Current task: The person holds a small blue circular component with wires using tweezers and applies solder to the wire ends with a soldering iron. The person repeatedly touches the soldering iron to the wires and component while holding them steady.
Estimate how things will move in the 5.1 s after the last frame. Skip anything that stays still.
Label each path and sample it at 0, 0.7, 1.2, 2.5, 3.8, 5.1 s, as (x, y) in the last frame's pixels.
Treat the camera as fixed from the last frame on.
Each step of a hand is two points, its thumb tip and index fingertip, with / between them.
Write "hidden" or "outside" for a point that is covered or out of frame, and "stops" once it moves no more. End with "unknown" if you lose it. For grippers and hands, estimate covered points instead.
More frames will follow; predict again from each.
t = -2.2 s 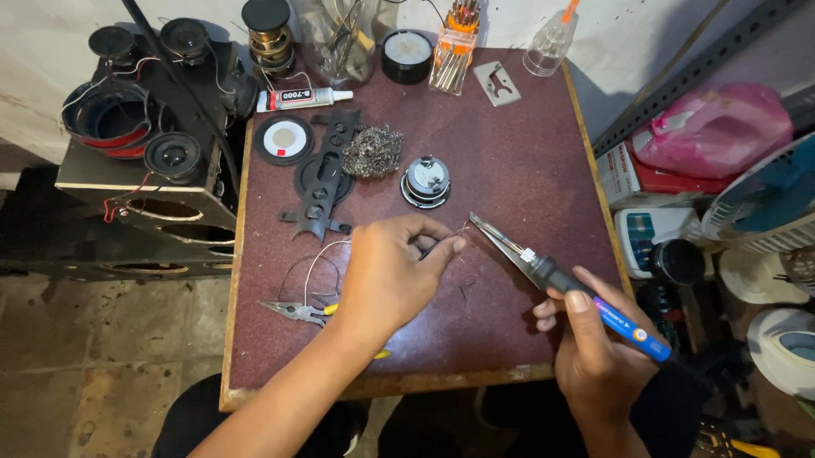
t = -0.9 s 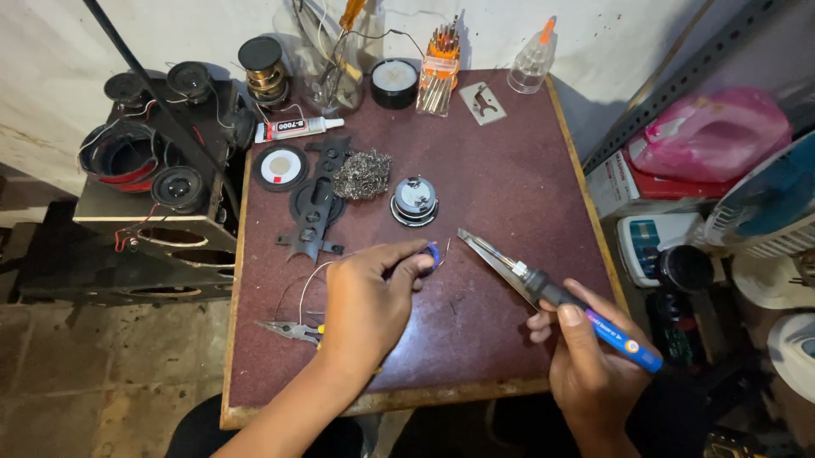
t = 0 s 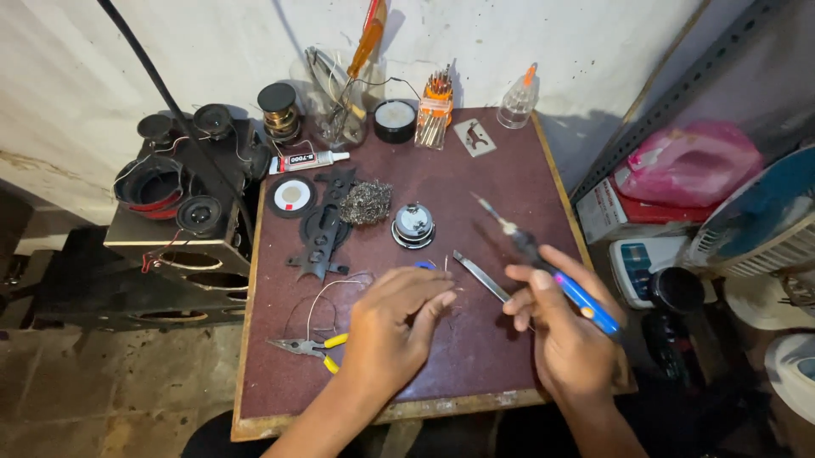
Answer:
blue-handled soldering iron: (541, 262) (495, 263) (488, 273) (495, 271) (489, 274) (486, 277)
short thin wire: (450, 289) (462, 303) (449, 291) (458, 295) (457, 293) (449, 292)
left hand: (451, 295)/(455, 290) (466, 317)/(468, 307) (445, 295)/(449, 287) (453, 302)/(458, 291) (458, 303)/(460, 291) (447, 299)/(451, 296)
right hand: (538, 277)/(544, 248) (470, 286)/(481, 253) (462, 296)/(478, 265) (467, 293)/(482, 266) (464, 293)/(477, 270) (462, 293)/(471, 276)

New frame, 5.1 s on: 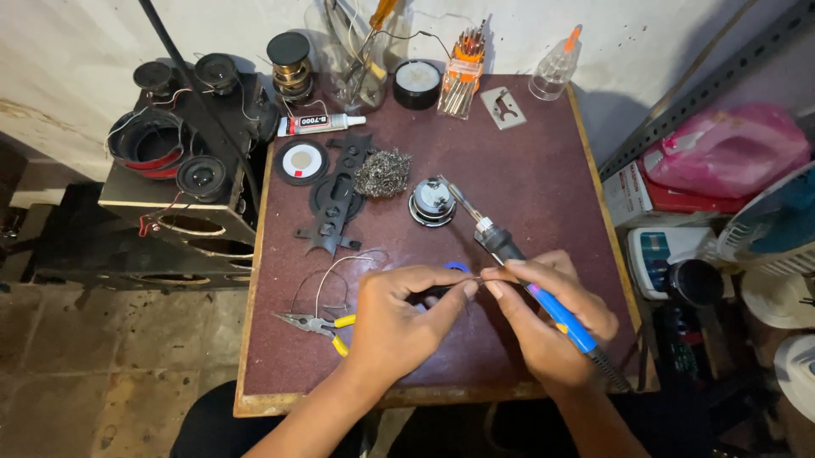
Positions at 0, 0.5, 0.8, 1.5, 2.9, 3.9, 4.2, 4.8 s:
blue-handled soldering iron: (518, 266) (516, 267) (515, 263) (522, 262) (584, 325) (586, 325) (572, 336) (570, 337)
short thin wire: (475, 279) (476, 281) (477, 280) (482, 280) (470, 268) (463, 269) stops
right hand: (489, 281)/(502, 263) (486, 281)/(501, 262) (485, 281)/(500, 261) (495, 275)/(511, 247) (607, 336)/(589, 306) (617, 339)/(596, 310) (595, 348)/(577, 318) (593, 352)/(576, 320)

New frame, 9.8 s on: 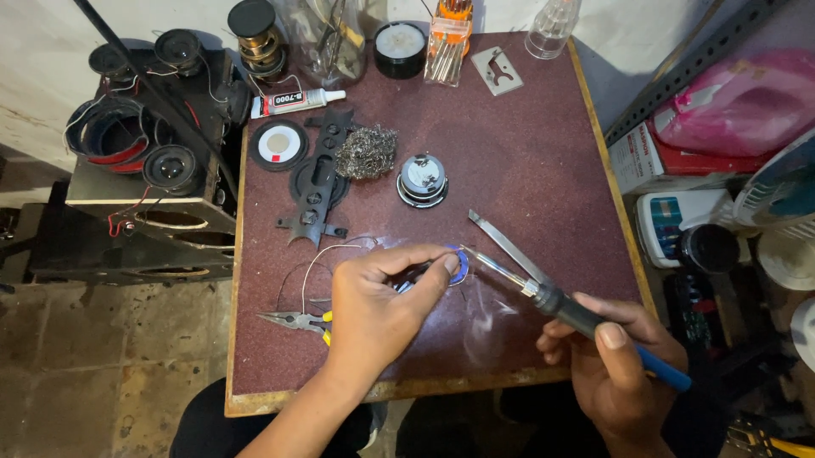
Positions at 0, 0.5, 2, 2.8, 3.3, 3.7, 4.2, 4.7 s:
blue-handled soldering iron: (577, 317) (584, 315) (543, 329) (545, 324) (546, 323) (552, 325) (588, 317) (600, 330)
short thin wire: (452, 252) (451, 247) (430, 244) (432, 243) (433, 242) (434, 243) (434, 251) (446, 255)
left hand: (449, 260)/(454, 259) (448, 256)/(452, 252) (430, 251)/(435, 249) (430, 251)/(435, 249) (432, 250)/(434, 247) (433, 252)/(435, 248) (430, 259)/(437, 249) (444, 262)/(447, 253)
right hand: (605, 330)/(581, 297) (615, 336)/(597, 299) (552, 351)/(545, 312) (554, 344)/(547, 306) (556, 347)/(552, 306) (566, 353)/(563, 310) (610, 344)/(604, 293) (625, 354)/(614, 317)

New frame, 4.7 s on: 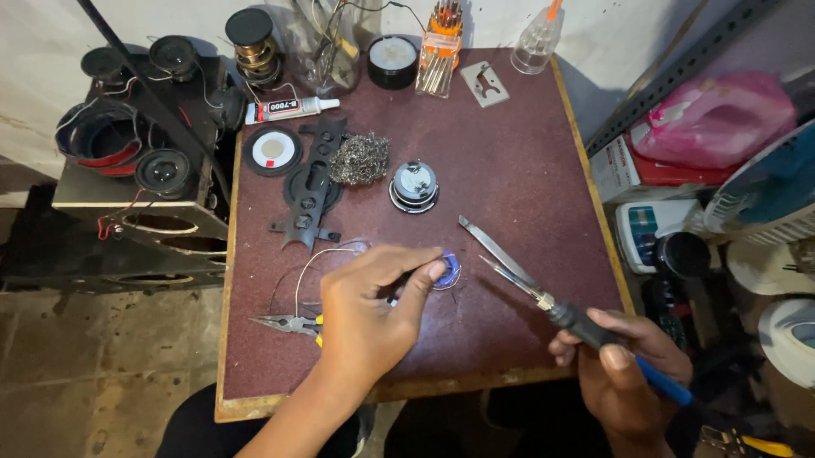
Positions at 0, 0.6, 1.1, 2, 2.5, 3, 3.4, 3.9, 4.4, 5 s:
blue-handled soldering iron: (585, 329) (590, 324) (584, 325) (566, 338) (568, 338) (573, 335) (565, 338) (567, 337) (579, 320) (556, 255)
short thin wire: (441, 257) (447, 272) (451, 265) (452, 271) (457, 271) (453, 263) (454, 264) (458, 263) (456, 261) (473, 276)
left hand: (438, 264)/(442, 256) (439, 278)/(441, 275) (446, 269)/(448, 263) (448, 275)/(451, 274) (456, 279)/(457, 279) (449, 270)/(448, 266) (454, 272)/(456, 269) (459, 271)/(459, 269) (455, 269)/(457, 271) (473, 283)/(468, 273)
right hand: (608, 352)/(597, 317) (608, 346)/(601, 311) (602, 349)/(595, 314) (584, 370)/(584, 322) (585, 363)/(579, 327) (587, 359)/(585, 321) (582, 357)/(577, 326) (582, 360)/(579, 325) (593, 352)/(601, 310) (519, 294)/(544, 271)

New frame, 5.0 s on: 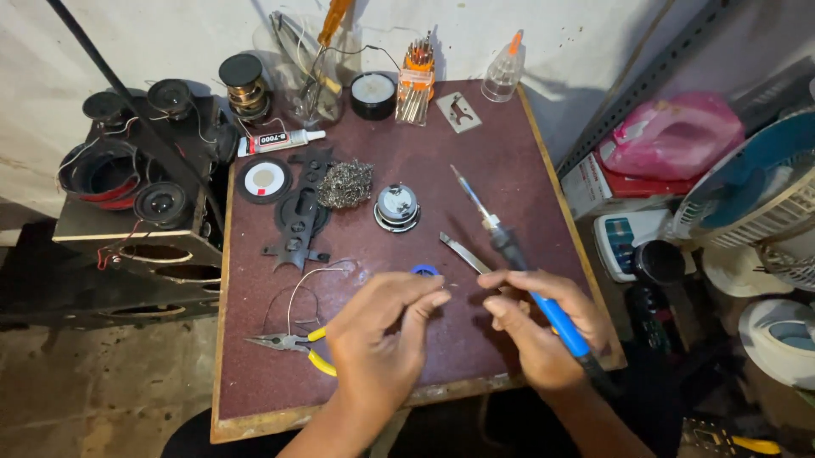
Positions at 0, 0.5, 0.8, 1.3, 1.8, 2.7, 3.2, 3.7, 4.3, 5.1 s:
blue-handled soldering iron: (521, 265) (515, 266) (508, 254) (524, 267) (482, 257) (491, 258) (490, 254) (574, 225) (537, 154) (412, 97)
short thin wire: (444, 286) (474, 302) (472, 299) (426, 278) (431, 279) (446, 296) (443, 287) (442, 288) (440, 286) (430, 284)
left hand: (444, 292)/(439, 283) (466, 305)/(466, 299) (463, 306)/(468, 301) (420, 285)/(425, 285) (424, 285)/(427, 285) (442, 299)/(441, 295) (441, 293)/(438, 283) (436, 295)/(435, 284) (433, 291)/(434, 284) (425, 289)/(424, 284)
right hand: (491, 302)/(510, 279) (489, 302)/(506, 285) (491, 294)/(511, 278) (482, 289)/(503, 282) (445, 280)/(457, 258) (460, 283)/(475, 263) (463, 282)/(478, 261) (628, 243)/(594, 213) (542, 150)/(536, 128) (409, 95)/(407, 82)

